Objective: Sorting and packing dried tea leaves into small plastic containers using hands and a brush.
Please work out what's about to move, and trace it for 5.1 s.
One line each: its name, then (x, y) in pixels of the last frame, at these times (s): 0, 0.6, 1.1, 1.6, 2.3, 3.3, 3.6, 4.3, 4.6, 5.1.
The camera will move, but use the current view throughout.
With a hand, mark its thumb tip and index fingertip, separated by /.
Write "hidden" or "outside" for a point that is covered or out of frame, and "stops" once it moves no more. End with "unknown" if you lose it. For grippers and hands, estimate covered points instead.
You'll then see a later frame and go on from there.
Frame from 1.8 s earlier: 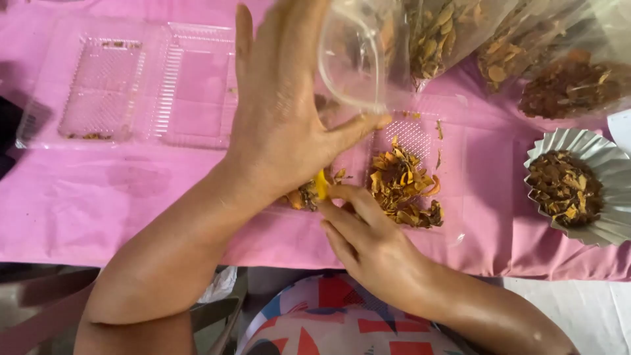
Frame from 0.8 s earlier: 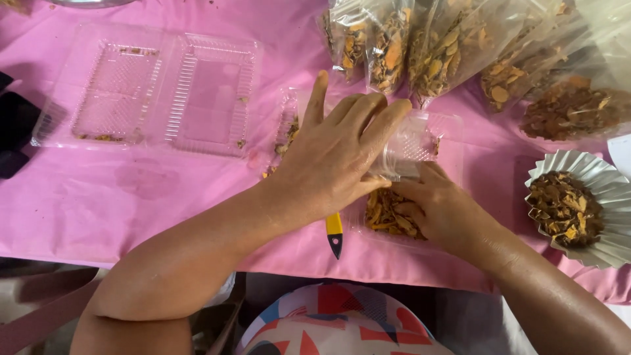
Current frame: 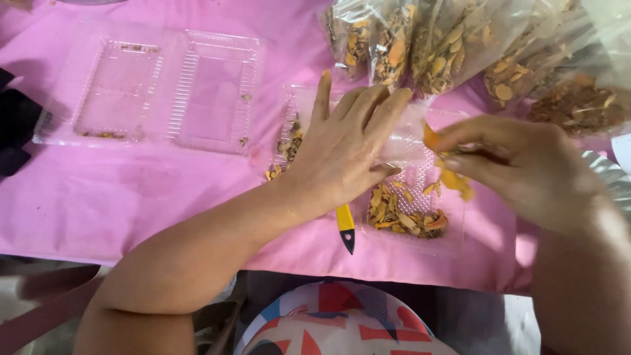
clear zip bag: (402, 138) (405, 141) (406, 133) (376, 109) (403, 125) (397, 124) (403, 137) (410, 141) (405, 135) (416, 138)
bunch of dried tea leaves: (447, 166) (421, 132) (412, 142) (378, 119) (407, 137) (393, 137) (401, 145) hidden hidden hidden
left hand: (389, 178)/(406, 89) (403, 189)/(412, 98) (428, 193)/(409, 86) (415, 200)/(362, 31) (383, 162)/(398, 73) (421, 178)/(394, 71) (429, 189)/(409, 79) (400, 172)/(422, 98) (415, 160)/(414, 59) (384, 139)/(426, 89)
right hand: (453, 164)/(438, 146) (413, 136)/(429, 135) (433, 127)/(427, 132) (425, 206)/(420, 146) (393, 205)/(381, 199) (459, 135)/(461, 126) (430, 205)/(432, 131) (400, 235)/(374, 167) (470, 186)/(469, 156) (430, 174)/(438, 133)

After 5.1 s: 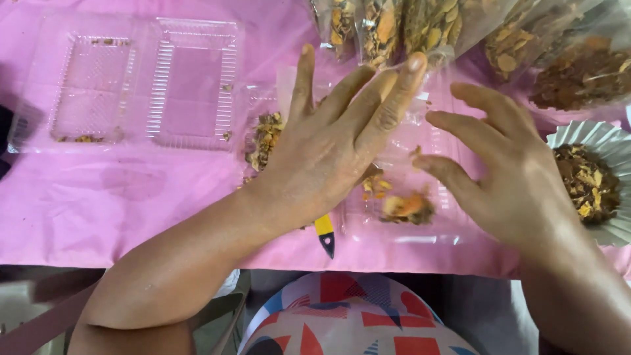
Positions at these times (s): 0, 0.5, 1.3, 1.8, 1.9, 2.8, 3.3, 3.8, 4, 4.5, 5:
clear zip bag: (404, 123) (395, 138) (388, 123) (380, 124) (376, 114) (371, 122) (380, 114) (386, 109) (384, 103) (346, 58) (374, 91)
clear plastic clamshell container: (360, 163) (337, 162) stops
bunch of dried tea leaves: hidden (378, 203) (378, 203) (378, 203) (378, 203) (379, 209) (438, 118) (400, 112) (383, 110) (331, 59) hidden
left hand: (373, 125)/(410, 69) (355, 145)/(403, 73) (386, 201)/(381, 67) (368, 173)/(379, 76) (370, 164)/(368, 56) (352, 167)/(366, 61) (373, 169)/(371, 54) (387, 168)/(385, 51) (388, 163)/(379, 46) (387, 118)/outside (400, 144)/(367, 6)
right hand: (423, 161)/(431, 116) (407, 209)/(406, 133) (409, 157)/(387, 155) (414, 162)/(433, 166) (439, 120)/(442, 105) (386, 201)/(368, 204) (447, 108)/(441, 109) (418, 96)/(410, 88) (422, 81)/(410, 73) (384, 124)/(388, 120) (364, 130)/(348, 123)

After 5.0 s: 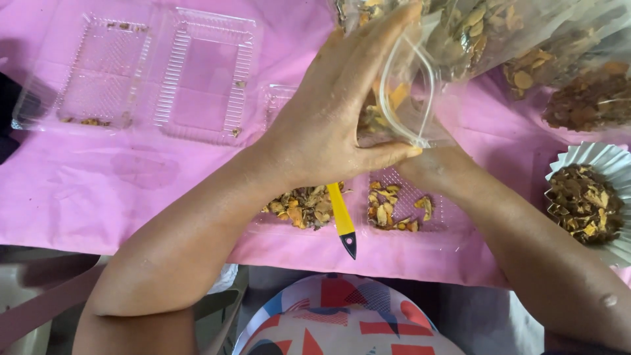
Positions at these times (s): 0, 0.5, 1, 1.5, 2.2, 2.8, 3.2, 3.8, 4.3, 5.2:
clear zip bag: (402, 97) (407, 101) (419, 112) (421, 112) (395, 84) (377, 71) (405, 104) (406, 104) (419, 108) (412, 111)
left hand: (419, 151)/(409, 12) (405, 161)/(414, 22) (409, 162)/(431, 35) (404, 166)/(430, 41) (417, 144)/outside (399, 122)/(396, 33) (422, 167)/(407, 26) (419, 161)/(420, 28) (398, 166)/(427, 33) (433, 177)/(424, 19)
right hand: (381, 135)/(364, 126) (380, 151)/(371, 124) (393, 219)/(370, 204) (425, 195)/(415, 186) (550, 96)/(542, 75) (373, 169)/(434, 65) (351, 169)/(452, 52) (437, 218)/(409, 175) (424, 225)/(416, 232) (504, 108)/(501, 105)

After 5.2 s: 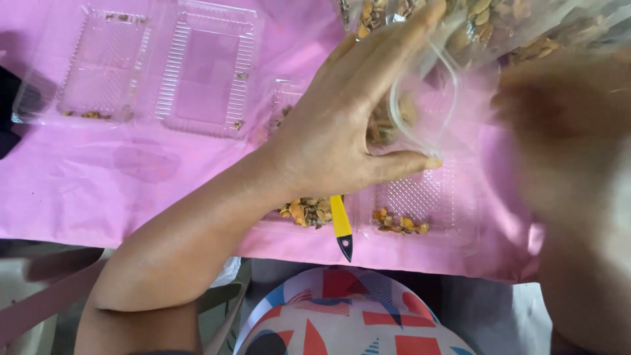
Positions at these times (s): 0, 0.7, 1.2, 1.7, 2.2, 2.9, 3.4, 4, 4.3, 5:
clear zip bag: (416, 104) (418, 103) (421, 106) (422, 120) (422, 105) (423, 113) (421, 129) (421, 116) stops
left hand: (436, 171)/(430, 8) (420, 163)/(428, 16) (413, 158)/(432, 25) (419, 168)/(436, 36) (434, 161)/(433, 22) (428, 174)/(431, 22) (436, 185)/(436, 49) (443, 176)/(434, 29) (435, 175)/(435, 30) (440, 173)/(434, 27)
right hand: (510, 100)/(507, 96) (386, 166)/(381, 160) (391, 172)/(396, 167) (472, 114)/(464, 96) (448, 247)/(376, 236) (450, 223)/(423, 221) (485, 134)/(453, 124) (427, 195)/(395, 186) (412, 215)/(392, 215) (401, 239)/(376, 230)

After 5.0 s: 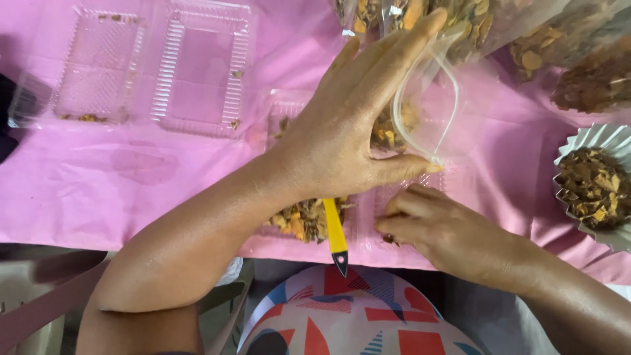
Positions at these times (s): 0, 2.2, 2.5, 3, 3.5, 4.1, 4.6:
clear zip bag: (422, 108) (424, 117) (426, 115) (424, 114) (421, 116) (457, 90) (493, 82)
left hand: (440, 170)/(431, 21) (437, 179)/(433, 30) (447, 178)/(439, 18) (440, 178)/(436, 19) (444, 182)/(435, 22) (473, 152)/(452, 9) (463, 68)/(454, 71)
right hand: (402, 236)/(377, 228) (553, 111)/(558, 101) (551, 123)/(534, 137) (412, 227)/(379, 238) (535, 136)/(524, 159) (492, 87)/(502, 90) (554, 62)/(512, 61)

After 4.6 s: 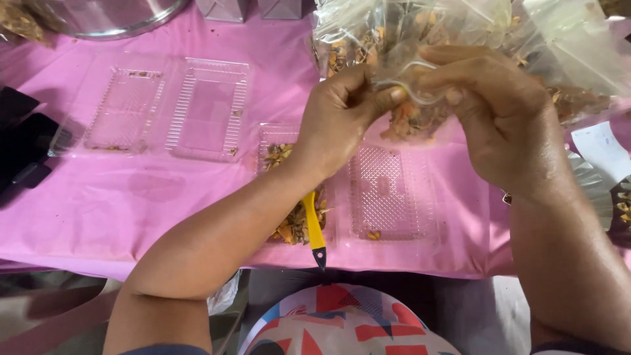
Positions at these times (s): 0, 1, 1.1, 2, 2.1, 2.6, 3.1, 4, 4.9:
clear zip bag: (416, 104) (400, 140) (400, 141) (401, 144) (402, 149) (411, 115) (404, 109) (406, 137) (405, 115)
left hand: (398, 96)/(392, 99) (385, 125)/(411, 105) (379, 125)/(410, 102) (397, 133)/(412, 117) (394, 135)/(411, 118) (380, 104)/(385, 99) (380, 106)/(386, 99) (397, 129)/(400, 125) (375, 100)/(378, 90)
right hand: (445, 87)/(421, 88) (419, 160)/(400, 155) (426, 159)/(426, 161) (443, 164)/(379, 153) (440, 169)/(392, 167) (457, 85)/(453, 87) (430, 99)/(457, 53) (415, 125)/(420, 126) (456, 97)/(464, 94)

